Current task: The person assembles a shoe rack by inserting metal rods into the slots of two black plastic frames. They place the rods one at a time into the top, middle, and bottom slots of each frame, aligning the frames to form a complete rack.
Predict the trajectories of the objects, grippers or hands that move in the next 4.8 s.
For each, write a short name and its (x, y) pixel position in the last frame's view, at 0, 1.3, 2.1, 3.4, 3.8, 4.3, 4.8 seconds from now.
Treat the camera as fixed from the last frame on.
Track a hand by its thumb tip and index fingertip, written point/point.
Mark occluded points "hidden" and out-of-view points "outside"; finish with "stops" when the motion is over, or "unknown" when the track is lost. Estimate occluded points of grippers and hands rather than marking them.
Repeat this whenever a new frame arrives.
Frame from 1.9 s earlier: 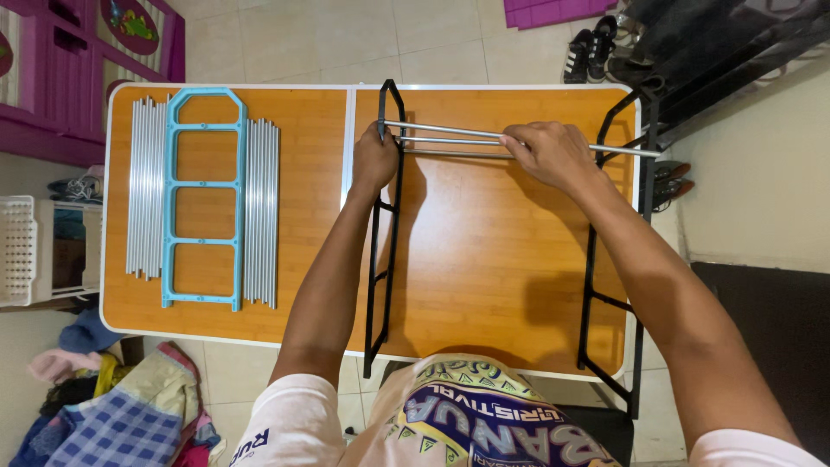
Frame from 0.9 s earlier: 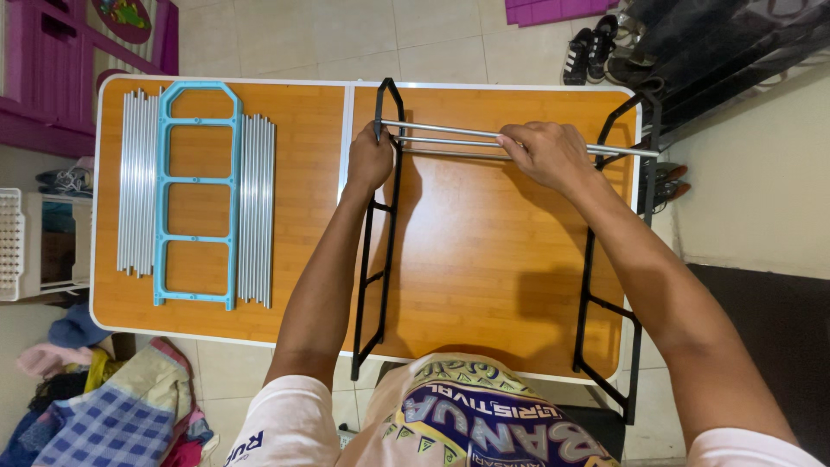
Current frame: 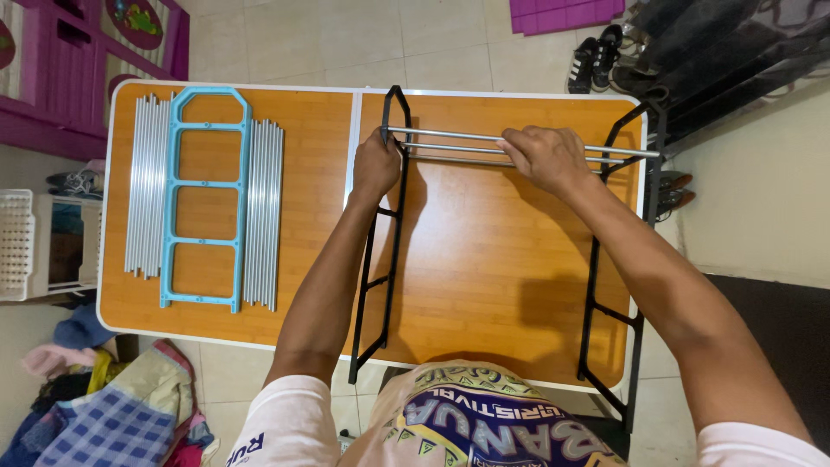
silver metal rod: (524, 141) (519, 139) (514, 144) (518, 132) (509, 134) (516, 133) (516, 130)
left hand: (389, 134)/(392, 136) (392, 135)/(394, 137) (405, 142)/(375, 118) (583, 162)/(587, 131) (612, 156)/(605, 137) (635, 141)/(620, 142) (640, 137)/(620, 139)
right hand: (501, 143)/(508, 141) (494, 139)/(498, 141) (525, 162)/(536, 115) (662, 127)/(642, 139) (658, 134)/(644, 140) (663, 137)/(643, 141) (666, 139)/(645, 143)

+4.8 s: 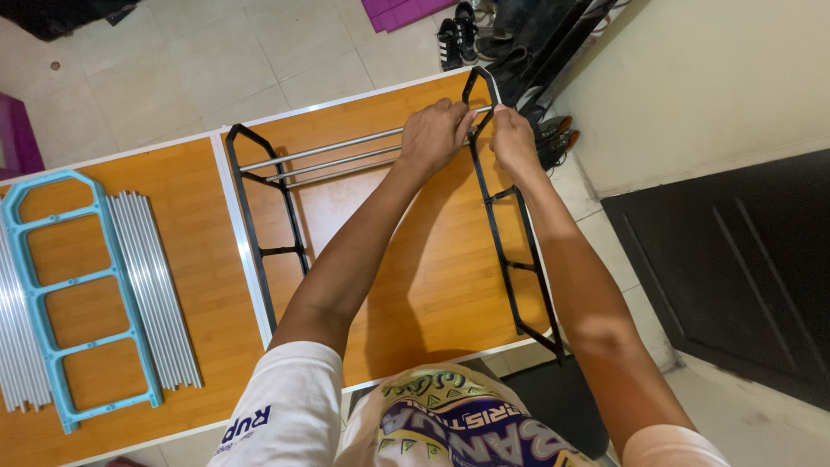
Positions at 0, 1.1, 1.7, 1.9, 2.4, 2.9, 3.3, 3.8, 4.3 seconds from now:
silver metal rod: (367, 137) (366, 139) (363, 141) (363, 141) (348, 145) stops
black plastic side frame: (507, 211) (503, 212) (499, 214) (500, 215) (488, 216) stops
left hand: (474, 114)/(462, 120) (477, 114)/(465, 120) (474, 116)/(463, 122) (473, 116)/(462, 122) (441, 128)/(426, 96) (360, 207)/(335, 172) (306, 259)/(256, 229) (226, 304)/(182, 291) (206, 348)/(156, 352)
right hand: (502, 107)/(489, 115) (497, 105)/(488, 120) (490, 106)/(481, 122) (489, 106)/(481, 117) (494, 111)/(508, 102) (504, 141)/(519, 119) (460, 167)/(489, 130) (322, 208)/(328, 161) (176, 263)/(143, 237)

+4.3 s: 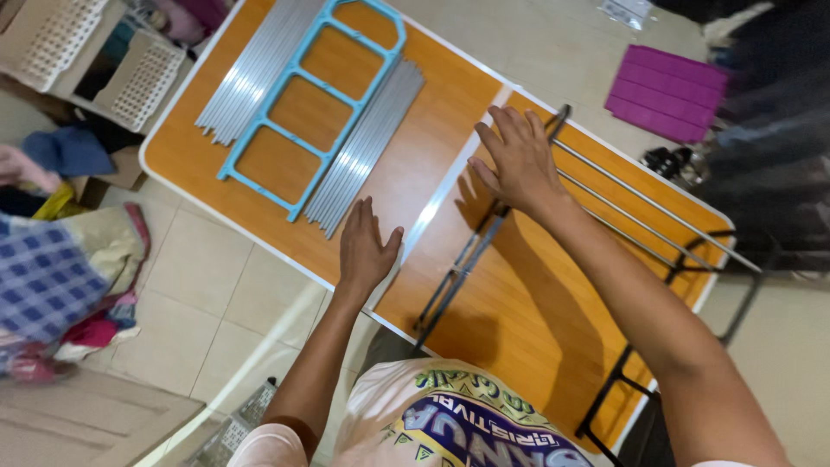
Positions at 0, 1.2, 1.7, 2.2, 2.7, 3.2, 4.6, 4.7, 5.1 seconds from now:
silver metal rod: hidden (386, 160) (391, 162) (431, 141) (538, 202) (620, 289) (605, 287) (602, 287) (593, 286)
left hand: (400, 228)/(368, 196) (356, 213)/(356, 207) (357, 210)/(355, 213) (366, 174)/(349, 195) (497, 197)/(457, 198) (595, 275)/(552, 257) (446, 177)/(451, 165) (446, 186)/(453, 171) (489, 212)/(481, 201)
right hand: (473, 161)/(479, 124) (402, 149)/(402, 150) (398, 153)/(397, 148) (441, 147)/(451, 144) (543, 215)/(559, 211) (621, 298)/(626, 292) (592, 284)/(594, 279) (589, 282)/(590, 279) (576, 279)/(580, 279)

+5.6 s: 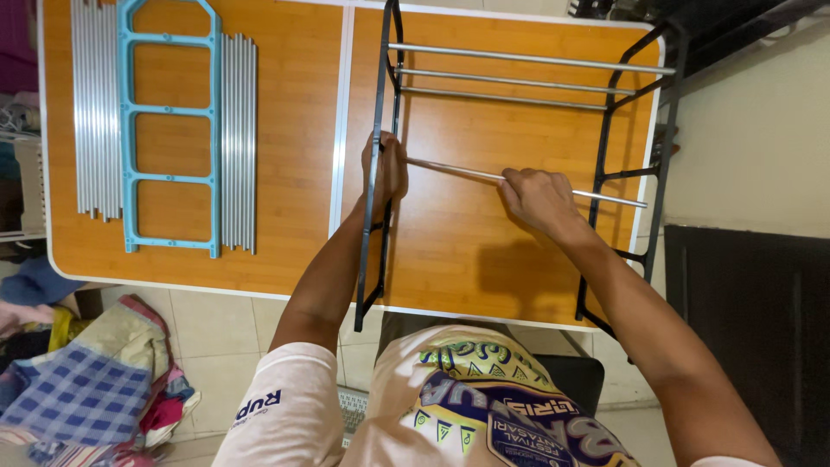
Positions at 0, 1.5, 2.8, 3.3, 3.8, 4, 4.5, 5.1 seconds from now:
silver metal rod: (521, 180) (509, 176) (508, 173) stops
left hand: (390, 134)/(394, 142) (391, 138)/(387, 162) (392, 139)/(389, 160) (393, 142)/(389, 163) (395, 144)/(392, 159) (396, 143)/(391, 161) (394, 144)/(394, 159) (409, 145)/(395, 168)
right hand: (501, 182)/(507, 184) (494, 176)/(500, 179) (490, 173)/(502, 176) (487, 170)/(503, 173) (484, 170)/(499, 174) (484, 170)/(499, 172) (484, 173)/(502, 174) (495, 182)/(508, 170)

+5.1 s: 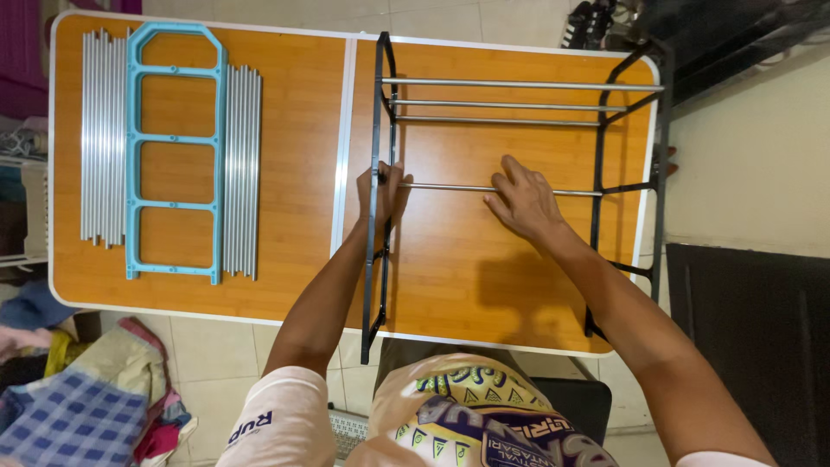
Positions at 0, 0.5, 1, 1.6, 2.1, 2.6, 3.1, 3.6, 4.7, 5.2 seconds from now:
black plastic side frame: (628, 200) (628, 200) (628, 200) (628, 200) (628, 200) (627, 204) (617, 203) (620, 210) (614, 208) (613, 208)
left hand: (403, 165)/(390, 186) (377, 196)/(373, 166) (416, 172)/(401, 140) (559, 213)/(555, 180) (569, 221)/(568, 190) (578, 200)/(576, 187) (587, 193)/(575, 194) (601, 199)/(578, 202) (593, 197)/(571, 203) (591, 197)/(569, 203)
right hand: (487, 198)/(498, 187) (505, 197)/(524, 161) (529, 196)/(556, 167) (733, 213)/(736, 190) (654, 212)/(651, 202) (612, 212)/(618, 215) (599, 211)/(606, 212) (608, 203)/(600, 198) (597, 210)/(596, 186) (595, 212)/(596, 188)

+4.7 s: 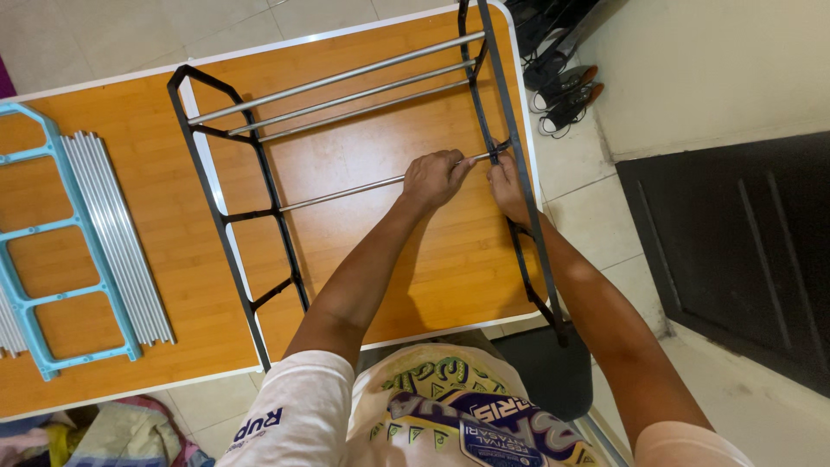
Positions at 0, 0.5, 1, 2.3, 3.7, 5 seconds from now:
left hand: (474, 161)/(460, 171) (474, 161)/(458, 171) (474, 162)/(459, 172) (453, 179)/(443, 153) (189, 316)/(126, 315) (179, 315)/(180, 313)
right hand: (495, 168)/(489, 142) (493, 170)/(490, 145) (489, 171)/(484, 145) (531, 153)/(548, 129) (153, 246)/(109, 207) (158, 222)/(152, 216)

